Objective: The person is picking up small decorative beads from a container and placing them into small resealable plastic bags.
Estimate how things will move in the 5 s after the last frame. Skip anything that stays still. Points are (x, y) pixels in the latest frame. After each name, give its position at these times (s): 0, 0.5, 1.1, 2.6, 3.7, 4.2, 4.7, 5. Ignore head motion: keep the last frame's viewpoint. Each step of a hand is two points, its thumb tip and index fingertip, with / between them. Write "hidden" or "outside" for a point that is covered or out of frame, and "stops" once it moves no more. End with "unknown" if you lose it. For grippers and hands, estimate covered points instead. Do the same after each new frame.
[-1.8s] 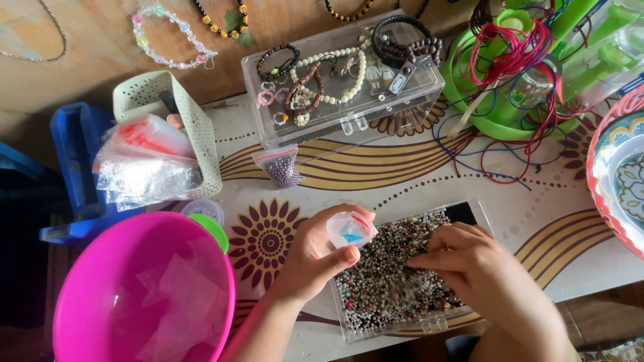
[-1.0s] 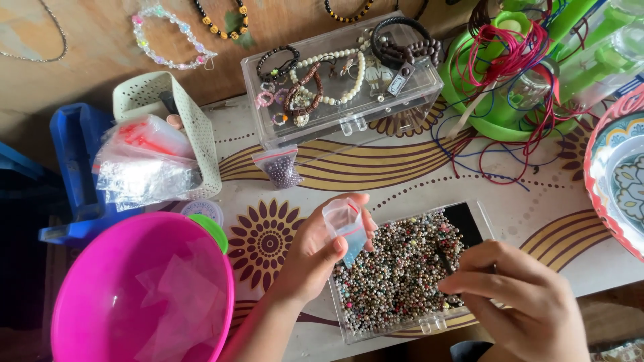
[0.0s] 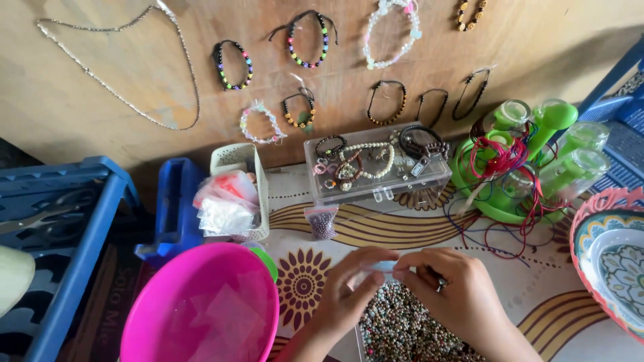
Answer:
small zip bag with blue beads: (383, 268) (373, 253) (319, 232) (326, 220) stops
small clear zip bag with red seal: hidden hidden hidden hidden (218, 303) (240, 317) (380, 323) (422, 304)
small black tweezers: (439, 283) (416, 252) (360, 220) hidden hidden (305, 281) (449, 320) (442, 298)
left hand: (382, 277)/(394, 259) (360, 252)/(361, 247) (317, 228)/(310, 217) (210, 312)/(208, 286) (187, 311)/(197, 313) (261, 342)/(207, 298) (388, 337)/(376, 301) (431, 308)/(429, 282)
right hand: (402, 280)/(402, 272) (387, 254)/(387, 249) (337, 227)/(338, 230) (248, 332)/(257, 318) (241, 287)/(230, 279) (282, 316)/(285, 313) (411, 326)/(403, 317) (433, 317)/(423, 307)

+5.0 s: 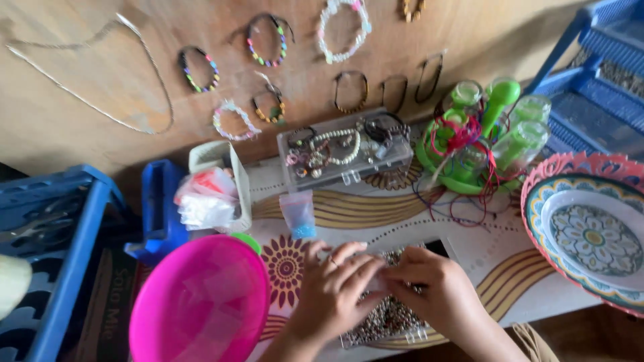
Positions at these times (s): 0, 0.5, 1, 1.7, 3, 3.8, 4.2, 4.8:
small clear zip bag with red seal: (380, 279) (337, 239) (315, 230) (313, 233) (307, 233) (310, 233) (318, 240) (315, 238)
small black tweezers: (396, 271) (389, 246) (384, 225) (349, 222) (364, 217) (364, 226) hidden hidden
left hand: (388, 281)/(383, 257) (357, 248)/(347, 218) (327, 233)/(319, 212) (329, 235)/(315, 213) (318, 232)/(313, 215) (324, 235)/(313, 213) (343, 248)/(327, 219) (334, 242)/(321, 218)
right hand: (391, 289)/(382, 281) (390, 237)/(384, 248) (378, 248)/(376, 244) (354, 233)/(343, 228) (358, 232)/(356, 223) (355, 239)/(345, 233) (362, 230)/(363, 220) (363, 236)/(349, 231)

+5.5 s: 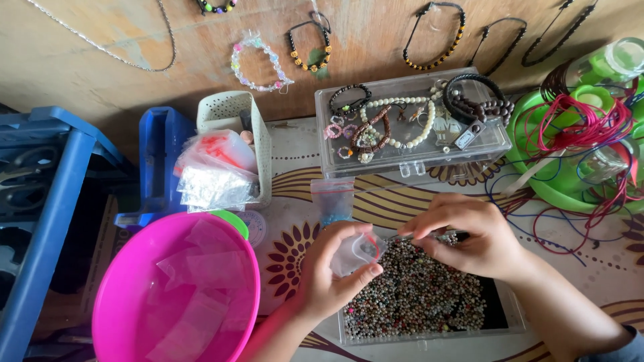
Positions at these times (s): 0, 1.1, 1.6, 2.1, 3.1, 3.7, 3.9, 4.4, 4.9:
small black tweezers: hidden hidden hidden hidden hidden (447, 240) (406, 248) hidden hidden
left hand: (383, 265)/(370, 227) (385, 267)/(372, 231) (382, 264)/(371, 229) (381, 264)/(370, 228) (385, 266)/(373, 230) (385, 267)/(374, 231) (390, 274)/(379, 235) (382, 263)/(371, 228) (392, 277)/(381, 238)
right hand: (425, 246)/(417, 238) (423, 252)/(427, 238) (411, 251)/(395, 246) (419, 252)/(398, 245) (412, 256)/(398, 250) (427, 250)/(426, 246) (422, 257)/(425, 252) (414, 261)/(399, 255) (429, 257)/(432, 251)

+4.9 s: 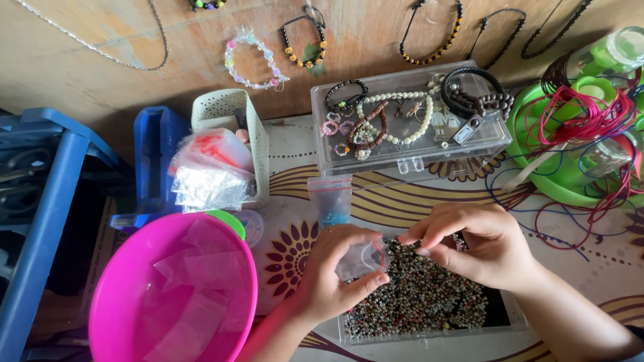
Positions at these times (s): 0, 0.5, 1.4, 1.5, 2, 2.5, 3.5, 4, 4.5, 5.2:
right hand: (428, 256)/(431, 250) (421, 246)/(407, 240) (433, 259)/(442, 256) (432, 260)/(438, 255) (427, 250)/(408, 241) (437, 254)/(436, 251) (442, 262)/(430, 255) (444, 267)/(427, 262) (441, 276)/(425, 269) (444, 253)/(442, 245)

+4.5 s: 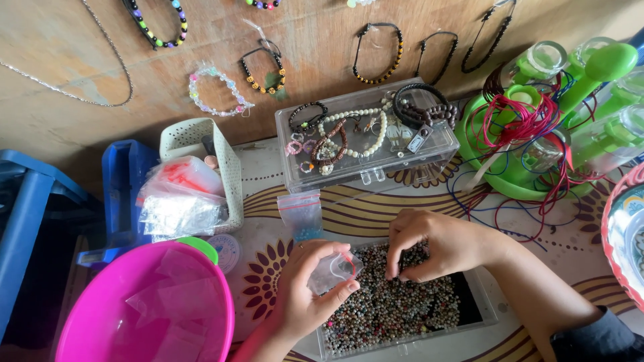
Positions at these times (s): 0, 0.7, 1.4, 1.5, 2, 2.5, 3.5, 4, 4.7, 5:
right hand: (407, 281)/(392, 276) (404, 258)/(400, 250) (402, 266)/(387, 262) (404, 267)/(396, 265) (401, 268)/(383, 261) (397, 267)/(380, 262) (399, 266)/(382, 262) (402, 257)/(392, 249) (394, 269)/(378, 265) (398, 269)/(393, 266)

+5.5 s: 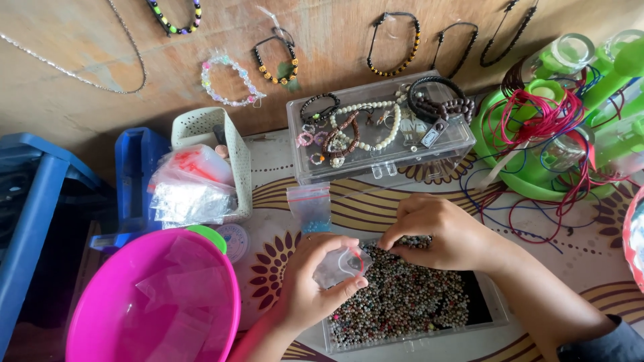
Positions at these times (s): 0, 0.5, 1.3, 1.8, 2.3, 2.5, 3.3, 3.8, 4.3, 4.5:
right hand: (403, 255)/(384, 249) (401, 265)/(401, 258) (399, 253)/(383, 251) (405, 253)/(402, 245) (401, 254)/(382, 250) (400, 255)/(381, 251) (412, 252)/(403, 249) (400, 253)/(383, 246) (405, 251)/(399, 248) (408, 255)/(400, 251)

